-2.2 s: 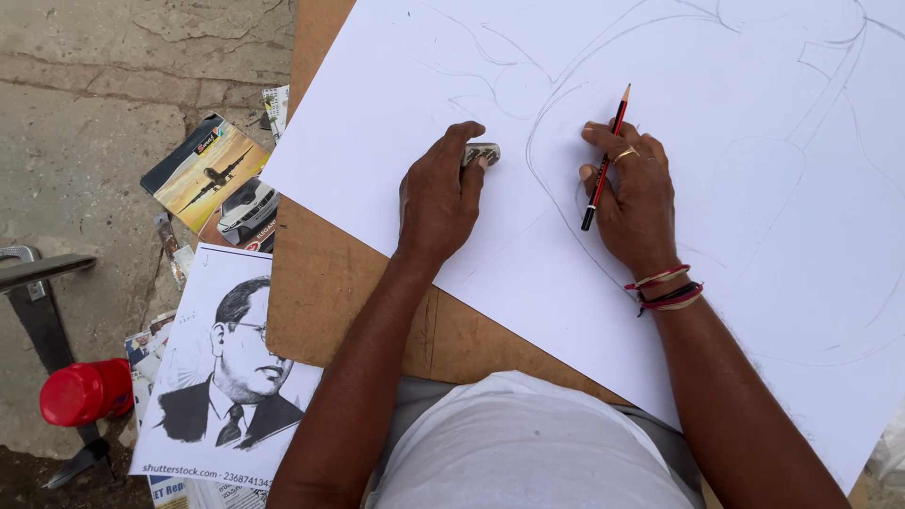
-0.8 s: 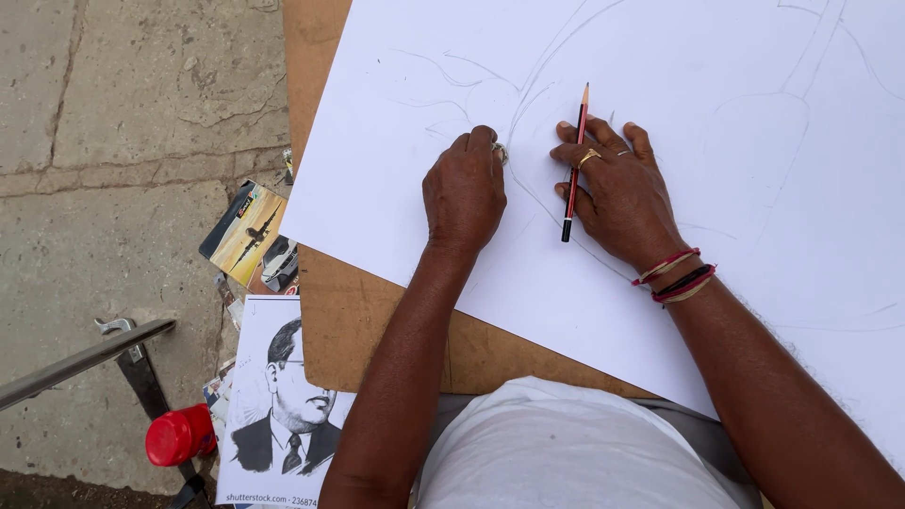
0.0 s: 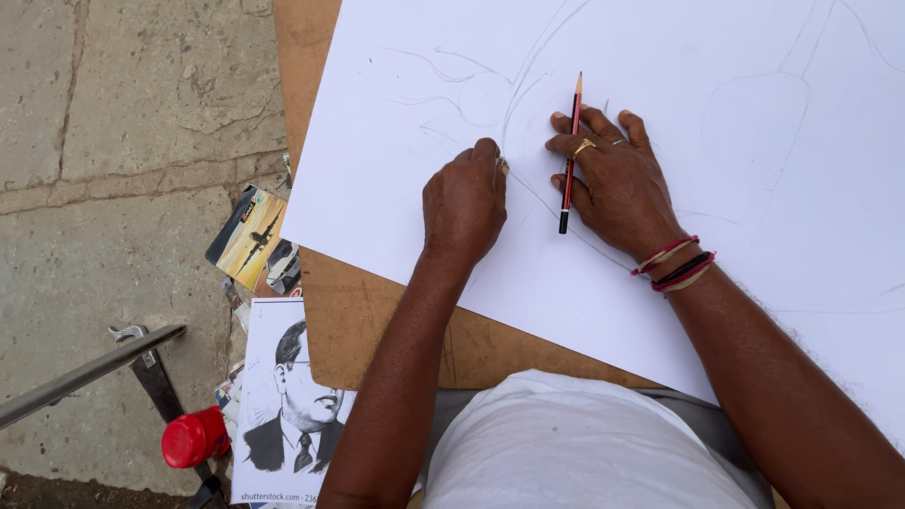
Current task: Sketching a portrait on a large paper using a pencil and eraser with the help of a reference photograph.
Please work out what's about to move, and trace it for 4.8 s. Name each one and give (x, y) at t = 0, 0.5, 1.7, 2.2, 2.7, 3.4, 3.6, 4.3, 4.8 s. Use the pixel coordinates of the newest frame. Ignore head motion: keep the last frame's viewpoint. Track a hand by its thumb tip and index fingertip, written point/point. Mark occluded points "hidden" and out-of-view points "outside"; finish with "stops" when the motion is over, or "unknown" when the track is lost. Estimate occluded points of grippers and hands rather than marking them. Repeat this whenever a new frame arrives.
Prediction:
red and black pencil: (571, 154) (573, 156) (765, 197) hidden hidden (737, 146) (750, 137) (710, 110) (706, 110)
small worn eraser: (502, 164) (501, 170) (287, 157) (306, 197) (367, 205) (608, 345) (519, 257) (611, 93) (649, 57)
large white paper with portrait sketch: (653, 105) (653, 105) (641, 88) (638, 60) outside (528, 35) stops
left hand: (501, 169)/(492, 169) (499, 172)/(492, 165) (288, 159)/(280, 152) (298, 198)/(299, 188) (366, 211)/(370, 204) (598, 344)/(604, 333) (521, 264)/(530, 256) (603, 98)/(606, 79) (636, 53)/(637, 54)
right hand: (556, 183)/(551, 151) (559, 184)/(554, 153) (705, 220)/(724, 189) unknown

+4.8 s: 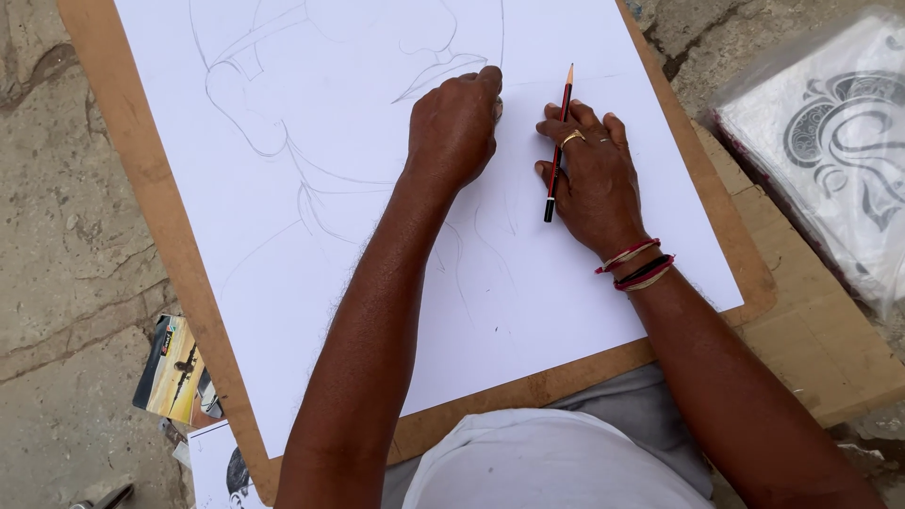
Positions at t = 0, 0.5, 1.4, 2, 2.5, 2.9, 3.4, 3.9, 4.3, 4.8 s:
red and black pencil: (559, 146) (558, 145) (559, 149) (493, 203) (575, 57) (571, 57) (570, 78) (569, 91) (568, 108) (556, 125)
small worn eraser: (498, 107) (497, 99) (481, 137) (370, 288) stops
left hand: (485, 107)/(486, 108) (485, 97)/(487, 92) (467, 138)/(467, 141) (365, 294)/(360, 281) (371, 293)/(366, 279) stops
right hand: (542, 168)/(542, 130) (540, 170)/(540, 129) (542, 173)/(542, 133) (473, 219)/(459, 193) (549, 57)/(541, 57) (542, 59)/(535, 59) (541, 79)/(533, 80) (541, 94)/(531, 96) (541, 110)/(531, 112) (530, 126)/(520, 128)

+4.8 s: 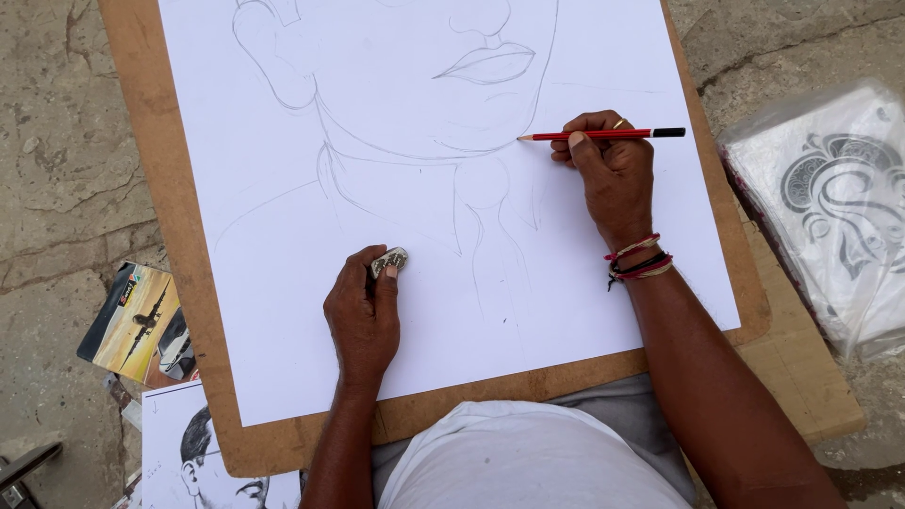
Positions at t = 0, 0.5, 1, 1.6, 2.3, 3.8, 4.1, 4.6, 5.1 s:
red and black pencil: (602, 134) (614, 129) (622, 110) (626, 96) (605, 137) (510, 134) (527, 142) (654, 156) (603, 250)
right hand: (577, 131)/(566, 131) (587, 125)/(578, 124) (595, 106)/(586, 104) (600, 90)/(591, 90) (577, 133)/(568, 132) (488, 134)/(479, 132) (503, 141)/(492, 140) (624, 148)/(618, 142) (572, 283)/(599, 209)

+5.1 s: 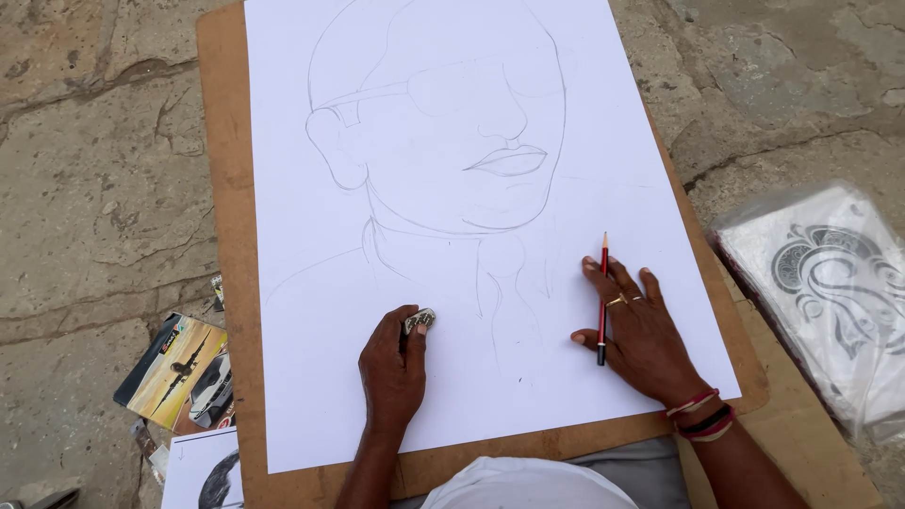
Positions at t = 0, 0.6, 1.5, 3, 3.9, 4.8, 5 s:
red and black pencil: (602, 300) (725, 315) (740, 320) (768, 330) (770, 324) (664, 324) (612, 341)
small worn eraser: (419, 321) (293, 384) (289, 375) (294, 389) (297, 387) (319, 386) (324, 384)
large white paper with portrait sketch: (457, 181) (457, 184) (467, 182) (465, 189) (466, 190) (411, 168) (392, 168)
left hand: (417, 325)/(414, 311) (301, 389)/(290, 380) (289, 381)/(284, 369) (294, 396)/(291, 382) (297, 393)/(293, 381) (319, 392)/(318, 378) (324, 391)/(324, 379)
right hand: (575, 330)/(596, 264) (685, 319)/(712, 281) (696, 321)/(727, 286) (730, 329)/(729, 309) (732, 322)/(736, 306) (633, 316)/(631, 294) (586, 343)/(588, 311)

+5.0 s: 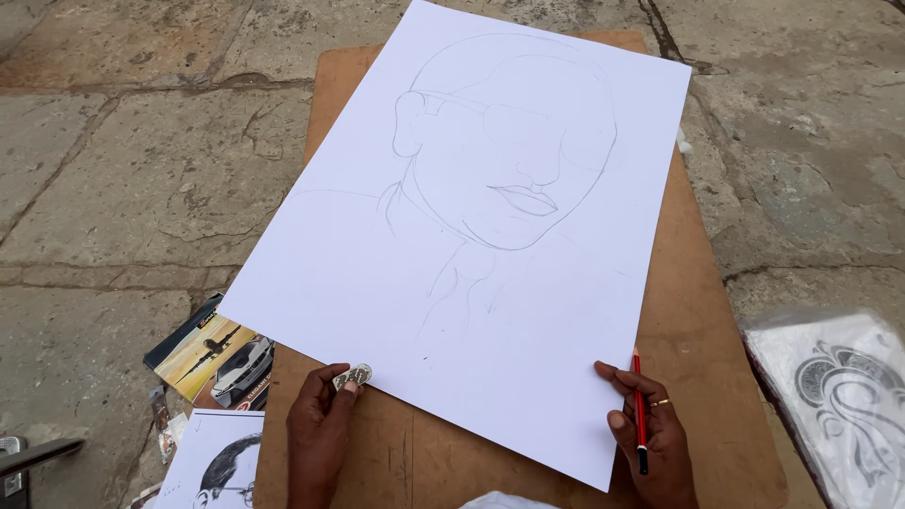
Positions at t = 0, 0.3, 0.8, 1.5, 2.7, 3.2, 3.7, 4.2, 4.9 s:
red and black pencil: (639, 411) (629, 404) (618, 404) (618, 456) (641, 300) (644, 264) (646, 231) (648, 200) (642, 201)
small worn eraser: (352, 376) (365, 376) (377, 373) (293, 339) (309, 330) (501, 370) (502, 418) (420, 354) (424, 356)
large white paper with portrait sketch: (481, 197) (474, 192) (467, 193) (466, 226) (488, 238) (496, 271) (542, 285) (532, 222) (532, 222)
left hand: (352, 382)/(352, 371) (367, 382)/(368, 370) (375, 378)/(379, 366) (288, 339)/(294, 330) (318, 340)/(313, 331) (496, 371)/(496, 353) (488, 424)/(500, 398) (421, 362)/(417, 345) (424, 363)/(420, 347)
right hand: (614, 406)/(619, 376) (603, 400)/(606, 368) (589, 402)/(592, 373) (581, 461)/(582, 446) (634, 286)/(617, 283) unknown

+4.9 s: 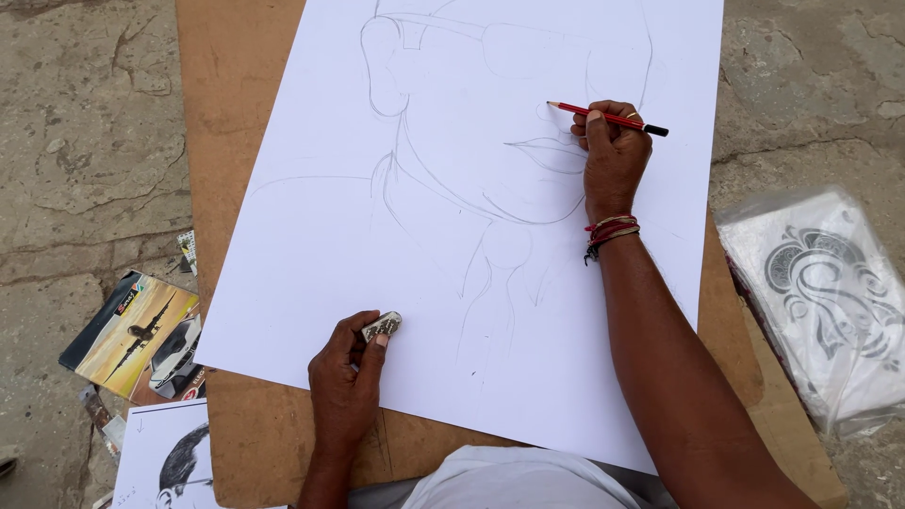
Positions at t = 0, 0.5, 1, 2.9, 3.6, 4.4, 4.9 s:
small worn eraser: (382, 327) (381, 327) (381, 326) (413, 279) (387, 329) stops
left hand: (382, 335)/(376, 317) (381, 336)/(375, 318) (379, 335)/(375, 317) (413, 291)/(407, 269) (388, 340)/(382, 319) stops
right hand: (595, 109)/(589, 109) (596, 109)/(589, 108) (587, 110)/(579, 111) (556, 116)/(551, 115) (603, 104)/(594, 105) (596, 110)/(585, 111) (595, 115)/(583, 114)

